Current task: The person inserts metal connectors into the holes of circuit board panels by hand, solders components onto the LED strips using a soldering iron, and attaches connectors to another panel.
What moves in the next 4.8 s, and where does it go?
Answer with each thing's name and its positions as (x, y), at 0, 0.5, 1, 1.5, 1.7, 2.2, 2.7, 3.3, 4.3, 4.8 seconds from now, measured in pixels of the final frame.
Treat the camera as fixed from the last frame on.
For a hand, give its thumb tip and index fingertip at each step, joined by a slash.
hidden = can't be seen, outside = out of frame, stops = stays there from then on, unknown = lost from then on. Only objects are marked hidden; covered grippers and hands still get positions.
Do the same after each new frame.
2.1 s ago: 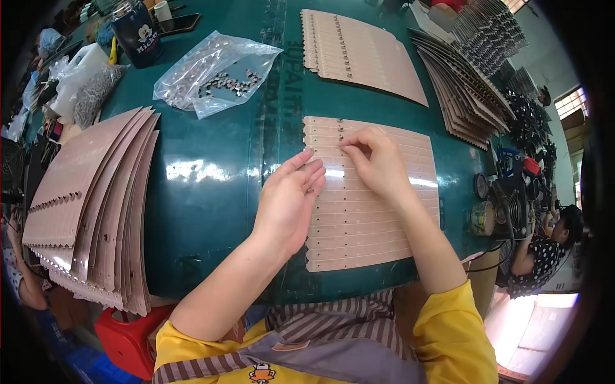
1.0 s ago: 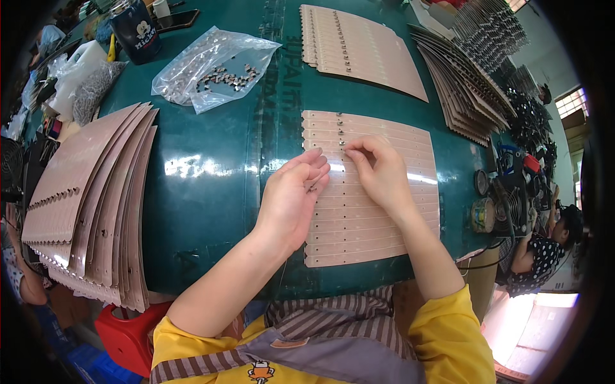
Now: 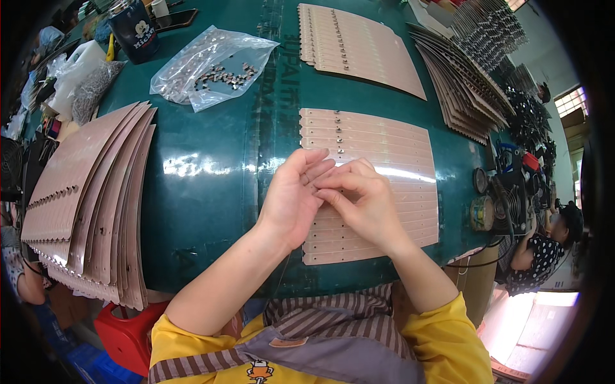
handful of small metal connectors: hidden hidden hidden hidden (247, 69) (241, 81) (291, 165) (279, 161) (285, 158) (313, 169)
small metal connector: (316, 190) (341, 160) stops
left hand: (314, 149)/(327, 153) (308, 150)/(320, 149) (303, 147)/(314, 145) (299, 146)/(305, 142) (294, 141)/(302, 134) (296, 149)/(308, 144) (287, 143)/(309, 140) (274, 139)/(295, 133) (270, 136)/(292, 131) (310, 145)/(327, 149)
right hand: (326, 194)/(325, 185) (350, 160)/(348, 156) (346, 166)/(346, 163) (296, 107)/(297, 100) (241, 77)/(250, 54) (245, 78)/(244, 72) (295, 167)/(290, 157) (280, 137)/(273, 126) (279, 139)/(278, 133) (333, 152)/(325, 144)

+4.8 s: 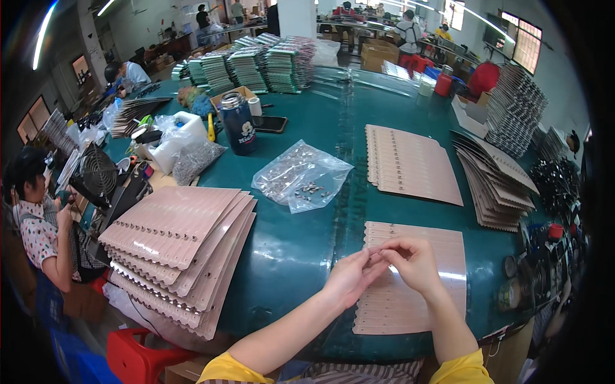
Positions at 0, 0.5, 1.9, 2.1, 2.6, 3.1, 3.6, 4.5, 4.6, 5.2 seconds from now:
handful of small metal connectors: (368, 265) (369, 281) (352, 263) (353, 263) (360, 268) (373, 277) (359, 264) (371, 276) (371, 276) hidden
small metal connector: (378, 251) (399, 259) (388, 267) stops
small metal connector: hidden hidden hidden hidden hidden (383, 263) (387, 273) stops
left hand: (367, 247)/(380, 251) (381, 260)/(385, 265) (360, 247)/(362, 239) (362, 243)/(363, 237) (365, 246)/(371, 247) (379, 256)/(388, 259) (365, 249)/(366, 244) (378, 258)/(390, 261) (378, 259)/(391, 262) (379, 257)/(380, 258)
right hand: (384, 253)/(378, 247) (402, 266)/(403, 260) (393, 269)/(394, 266) (393, 269)/(394, 266) (393, 271)/(395, 265) (389, 266)/(391, 261) (392, 275)/(393, 271) (388, 270)/(389, 262) (388, 270)/(389, 262) (401, 263)/(402, 258)

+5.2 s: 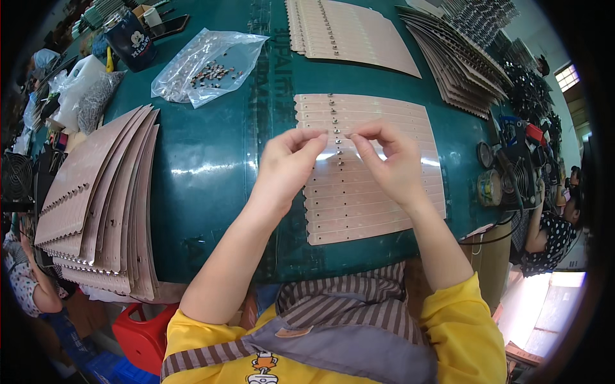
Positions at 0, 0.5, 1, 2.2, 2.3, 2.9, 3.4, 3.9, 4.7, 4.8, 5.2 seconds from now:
handful of small metal connectors: hidden hidden (309, 141) (326, 157) (327, 157) hidden hidden hidden hidden hidden hidden
small metal connector: (348, 136) (342, 167) (338, 171) hidden hidden (342, 173) stops
small metal connector: hidden hidden hidden (334, 153) (336, 156) (349, 187) (347, 188) (343, 181) stops
small metal connector: hidden hidden hidden hidden hidden hidden hidden hidden (352, 157) (356, 158) (345, 196)
left hand: (322, 138)/(326, 140) (331, 163)/(327, 157) (307, 133)/(312, 128) (326, 140)/(338, 139) (327, 141)/(339, 140) (312, 125)/(322, 133) (313, 124)/(317, 130) (311, 123)/(318, 129) (345, 153)/(348, 157) (345, 155)/(347, 158) (317, 124)/(319, 130)
right hand: (354, 144)/(355, 137) (352, 172)/(353, 167) (349, 173)/(347, 170) (347, 163)/(348, 155) (346, 165)/(347, 158) (355, 185)/(356, 179) (355, 190)/(356, 185) (349, 182)/(352, 178) (356, 164)/(356, 156) (358, 165)/(358, 158) (353, 197)/(354, 193)

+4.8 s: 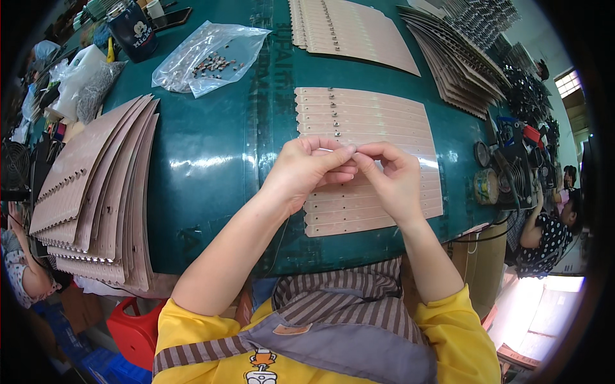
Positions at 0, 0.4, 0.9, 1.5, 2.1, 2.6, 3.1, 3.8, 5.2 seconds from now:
few small metal connectors: hidden hidden hidden hidden hidden hidden (212, 60) (215, 61) (271, 148)
small metal connector: (355, 151) (344, 189) (343, 184) (342, 193) hidden hidden hidden hidden hidden
left hand: (345, 147)/(346, 151) (317, 115)/(319, 122) (319, 117)/(316, 121) (333, 140)/(339, 141) (356, 154)/(349, 134) (245, 73)/(243, 72) (220, 73)/(219, 73) (223, 68)/(225, 66) (282, 111)/(288, 112)
right hand: (357, 158)/(357, 151) (351, 190)/(352, 186) (350, 187)/(352, 184) (347, 200)/(349, 191) (346, 171)/(352, 165) (367, 182)/(372, 180) (375, 202)/(376, 197) (371, 204)/(368, 200) (351, 197)/(352, 192)

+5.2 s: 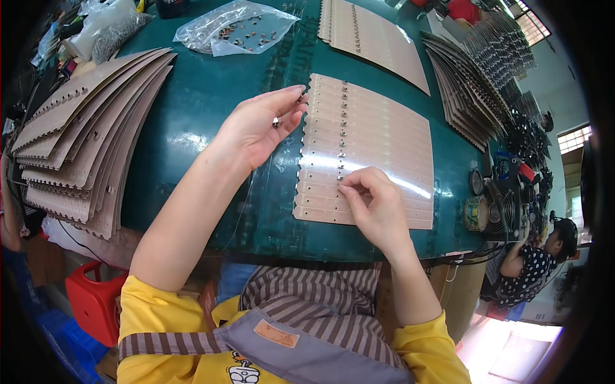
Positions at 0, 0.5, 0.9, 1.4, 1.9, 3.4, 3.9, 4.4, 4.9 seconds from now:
pinkish circuit board panel with scalloped edge: (370, 154) (370, 154) (370, 154) (370, 154) (370, 154) (370, 154) (370, 154) (371, 153) (394, 188)
few small metal connectors: (277, 123) (308, 148) (308, 146) (308, 143) (308, 140) (252, 68) hidden hidden hidden
small metal connector: hidden hidden (361, 163) (340, 201) (339, 201) hidden (339, 203) hidden hidden
left hand: (298, 88)/(303, 92) (330, 122)/(335, 124) (355, 160)/(356, 157) (317, 122)/(320, 116) (315, 113)/(326, 119) (258, 63)/(259, 52) (252, 23)/(247, 14) (289, 61)/(285, 56) (299, 90)/(293, 102)
right hand: (347, 192)/(349, 186) (353, 189)/(355, 180) (360, 173)/(364, 164) (348, 203)/(348, 197) (348, 207)/(347, 202) (346, 214)/(347, 209) (345, 217)/(347, 213) (359, 220)/(362, 212) (417, 258)/(434, 258)

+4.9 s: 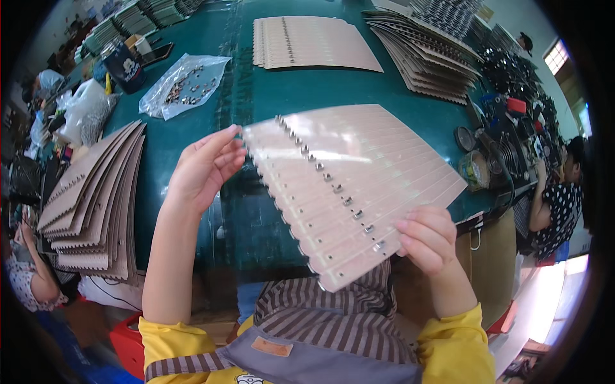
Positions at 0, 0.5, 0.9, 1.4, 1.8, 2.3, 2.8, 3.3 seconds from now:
pinkish circuit board panel with scalloped edge: (354, 178) (363, 209) (323, 162) (329, 161) (326, 162) (325, 164) (318, 169) (314, 171)
left hand: (231, 125)/(237, 135) (220, 175)/(230, 173) (192, 220)/(203, 212) (211, 229)/(226, 208) (267, 250)/(279, 237) (293, 237)/(310, 230) (306, 240)/(312, 225) (320, 241)/(320, 221)
right hand: (387, 242)/(402, 237) (421, 268)/(443, 253) (408, 173)/(417, 167) (414, 173)/(421, 162) (417, 175)/(425, 163) (415, 176)/(422, 166) (403, 157)/(395, 144) (282, 185)/(286, 175)

